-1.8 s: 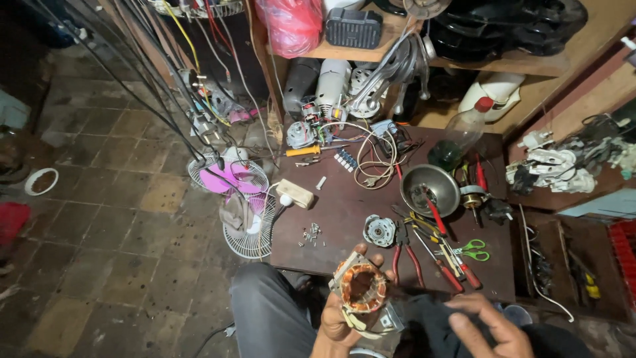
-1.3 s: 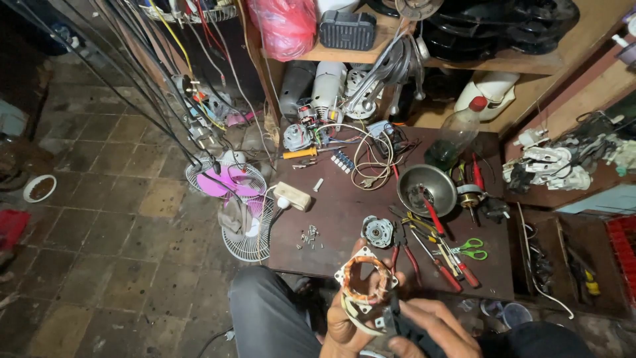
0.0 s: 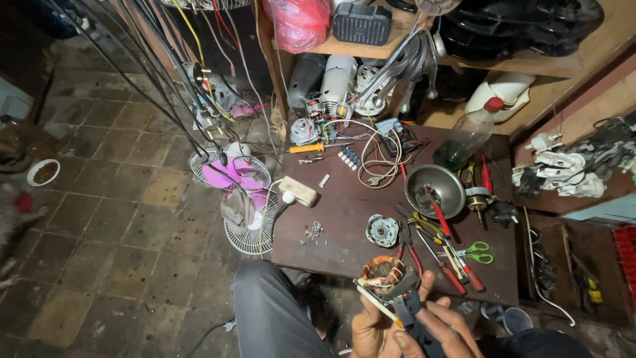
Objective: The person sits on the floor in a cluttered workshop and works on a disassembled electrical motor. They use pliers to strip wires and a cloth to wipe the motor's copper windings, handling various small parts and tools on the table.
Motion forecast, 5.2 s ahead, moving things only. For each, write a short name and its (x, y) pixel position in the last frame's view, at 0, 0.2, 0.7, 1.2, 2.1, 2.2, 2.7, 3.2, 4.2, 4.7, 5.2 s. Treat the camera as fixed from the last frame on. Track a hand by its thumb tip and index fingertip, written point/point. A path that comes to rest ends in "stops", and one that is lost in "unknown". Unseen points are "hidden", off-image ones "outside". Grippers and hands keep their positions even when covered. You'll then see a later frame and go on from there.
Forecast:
motor stator with copper windings and leads: (385, 281) (385, 281) (381, 289) (374, 278) (375, 278) (376, 278) (383, 292) (374, 287) (347, 264) (352, 261) (368, 273)
black cloth: (415, 320) (415, 320) (437, 326) (443, 309) (436, 312) (436, 312) (421, 315) (453, 298) (473, 265) (468, 252) (475, 258)
left hand: (368, 295)/(420, 274) (369, 297)/(423, 277) (368, 307)/(405, 272) (355, 289)/(399, 266) (358, 287)/(397, 269) (359, 291)/(393, 269) (368, 297)/(401, 288) (359, 304)/(381, 260) (362, 285)/(339, 245) (358, 285)/(336, 240) (386, 306)/(341, 243)
right hand: (404, 334)/(417, 308) (404, 338)/(418, 308) (424, 316)/(426, 302) (448, 289)/(449, 273) (434, 298)/(440, 272) (434, 299)/(440, 273) (403, 311)/(410, 301) (452, 281)/(459, 273) (486, 251)/(492, 252) (463, 258)/(477, 254) (370, 292)/(382, 271)

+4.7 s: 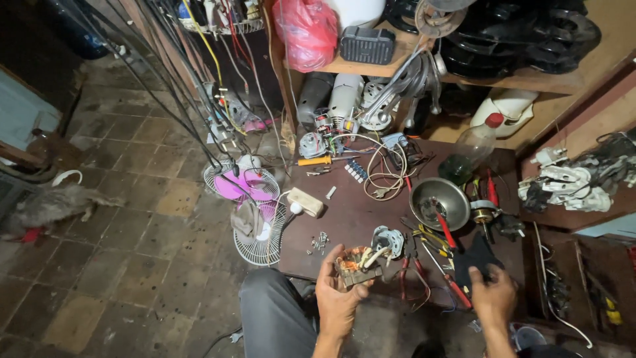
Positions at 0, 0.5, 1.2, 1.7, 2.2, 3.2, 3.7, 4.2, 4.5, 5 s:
motor stator with copper windings and leads: (358, 266) (374, 280) (367, 283) (383, 285) (396, 301) (405, 321) (352, 292) (371, 287) (363, 281) (354, 264)
black cloth: (475, 264) (479, 266) (475, 262) (500, 273) (438, 308) (429, 315) (474, 266) stops
left hand: (363, 289)/(343, 248) (391, 311)/(347, 250) (355, 298)/(360, 263) (382, 312)/(371, 260) (415, 339)/(376, 265) outside/(393, 280) (317, 298)/(358, 273) (359, 304)/(363, 269) (366, 311)/(361, 266) (342, 287)/(359, 244)
right hand: (471, 270)/(485, 266) (375, 298)/(388, 278) (469, 270)/(494, 264) (515, 279)/(522, 282) (433, 301)/(436, 294) (439, 299)/(437, 280) (490, 265)/(497, 263) (399, 288)/(398, 269) (408, 285)/(403, 277) (390, 281)/(391, 275)

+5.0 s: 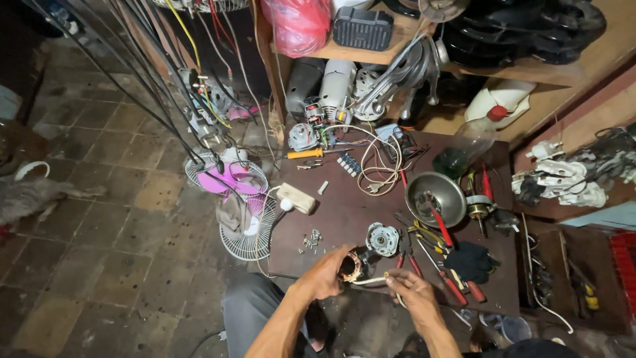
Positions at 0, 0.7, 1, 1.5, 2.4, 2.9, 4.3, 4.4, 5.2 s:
round silver motor end cover: (383, 240) (383, 240) (383, 240) (383, 240) (383, 240) (383, 240) (451, 200) (445, 200) (433, 204)
red-handled brush: (440, 222) (440, 222) (440, 222) (440, 222) (440, 222) (440, 222) (440, 222) (440, 222) (423, 206)
left hand: (338, 290)/(356, 244) (367, 285)/(364, 286) (381, 286)/(383, 289) (377, 292)/(377, 289) (305, 249)/(311, 243) (328, 268)/(326, 246) (338, 290)/(341, 239) stops
right hand: (387, 281)/(387, 274) (381, 285)/(380, 279) (386, 288)/(378, 283) (382, 296)/(374, 285) (380, 293)/(376, 282) (400, 289)/(395, 285) (451, 220)/(464, 181) (449, 217)/(460, 183) (422, 218)/(429, 224)

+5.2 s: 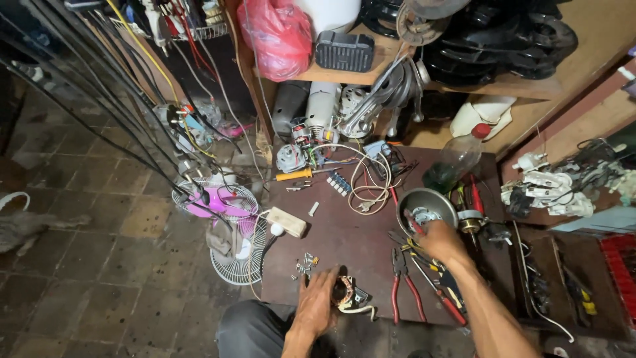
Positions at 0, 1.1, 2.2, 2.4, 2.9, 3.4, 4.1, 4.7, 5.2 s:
motor stator with copper windings and leads: (344, 292) (350, 310) (367, 289) (364, 298) (397, 319) (385, 321) (376, 352) (388, 339) (395, 320)
red-handled brush: (415, 225) (435, 233) stops
left hand: (332, 315)/(335, 263) (353, 339)/(342, 294) (359, 306)/(363, 269) (431, 280)/(429, 260) (380, 308)/(388, 301) (361, 311)/(366, 296) outside outside/(360, 324) (352, 342)/(358, 340)
right hand: (415, 237)/(422, 243) (400, 335)/(394, 337) (441, 282)/(434, 269) (434, 301)/(425, 287) (460, 319)/(463, 303) (435, 332)/(427, 318) outside/(416, 350) outside (381, 356)/(376, 344)

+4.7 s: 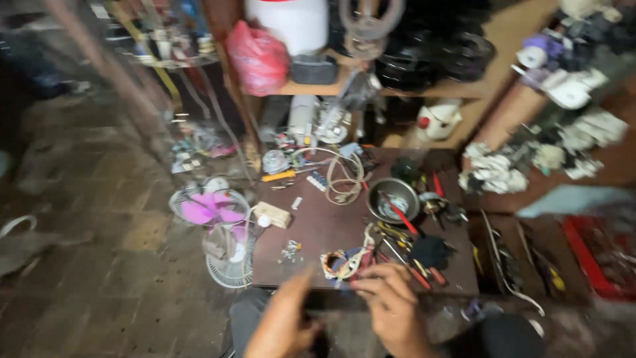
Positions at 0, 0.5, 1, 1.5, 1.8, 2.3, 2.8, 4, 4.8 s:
yellow and black cutter: (394, 234) (394, 234) (389, 235) (390, 263) (392, 309) (385, 299) (395, 312) (405, 250) hidden
left hand: (321, 318)/(321, 267) (314, 279)/(319, 279) (322, 267)/(328, 267) (325, 263)/(328, 256) (348, 267)/(349, 263) (359, 276)/(360, 274) (380, 287)/(346, 298) (265, 207)/(267, 200) (269, 218)/(267, 213)
right hand: (358, 288)/(353, 286) (336, 288)/(332, 280) (390, 249)/(391, 231) (392, 270)/(391, 271) (395, 308)/(399, 286) (386, 307)/(386, 277) (389, 313)/(387, 298) (398, 265)/(411, 253) (345, 168)/(339, 166)

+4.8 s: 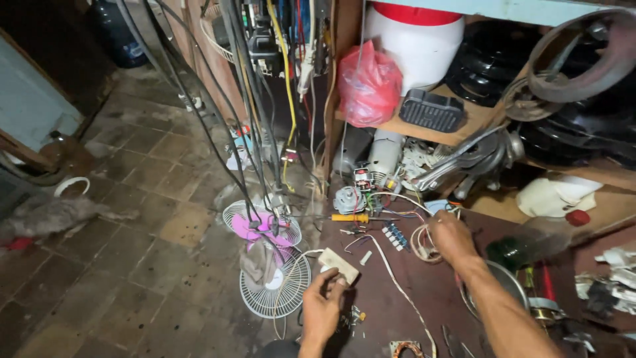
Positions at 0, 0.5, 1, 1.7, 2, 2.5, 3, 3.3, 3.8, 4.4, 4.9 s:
coiled white power cord: (427, 239) (547, 207) (630, 255) (587, 314) (541, 332) (571, 338) outside outside (545, 330) (462, 353) (473, 343)
beige power strip: (339, 266) (338, 269) (338, 269) (349, 265) (344, 267) (355, 270) (348, 281) (345, 288) (340, 285) stops
round white plug with black cable: (327, 275) (327, 275) (325, 271) (336, 259) (328, 259) (342, 261) (332, 276) (330, 282) (325, 282) (332, 268) (329, 271)
left hand: (343, 281)/(340, 271) (360, 313)/(360, 307) (316, 297)/(304, 287) (323, 259)/(328, 247) (338, 265)/(323, 273) (336, 265)/(336, 240) (326, 288)/(319, 255) (341, 297)/(320, 253) (311, 325)/(301, 308) (311, 300)/(303, 301) (325, 293)/(320, 285)
right hand: (436, 233)/(428, 227) (564, 188)/(565, 169) outside (601, 279)/(603, 271) (554, 301)/(557, 291) (581, 317)/(573, 302) (619, 337)/(606, 323) (598, 337)/(590, 321) (566, 319)/(565, 310) (473, 334)/(470, 323) (489, 335)/(488, 318)

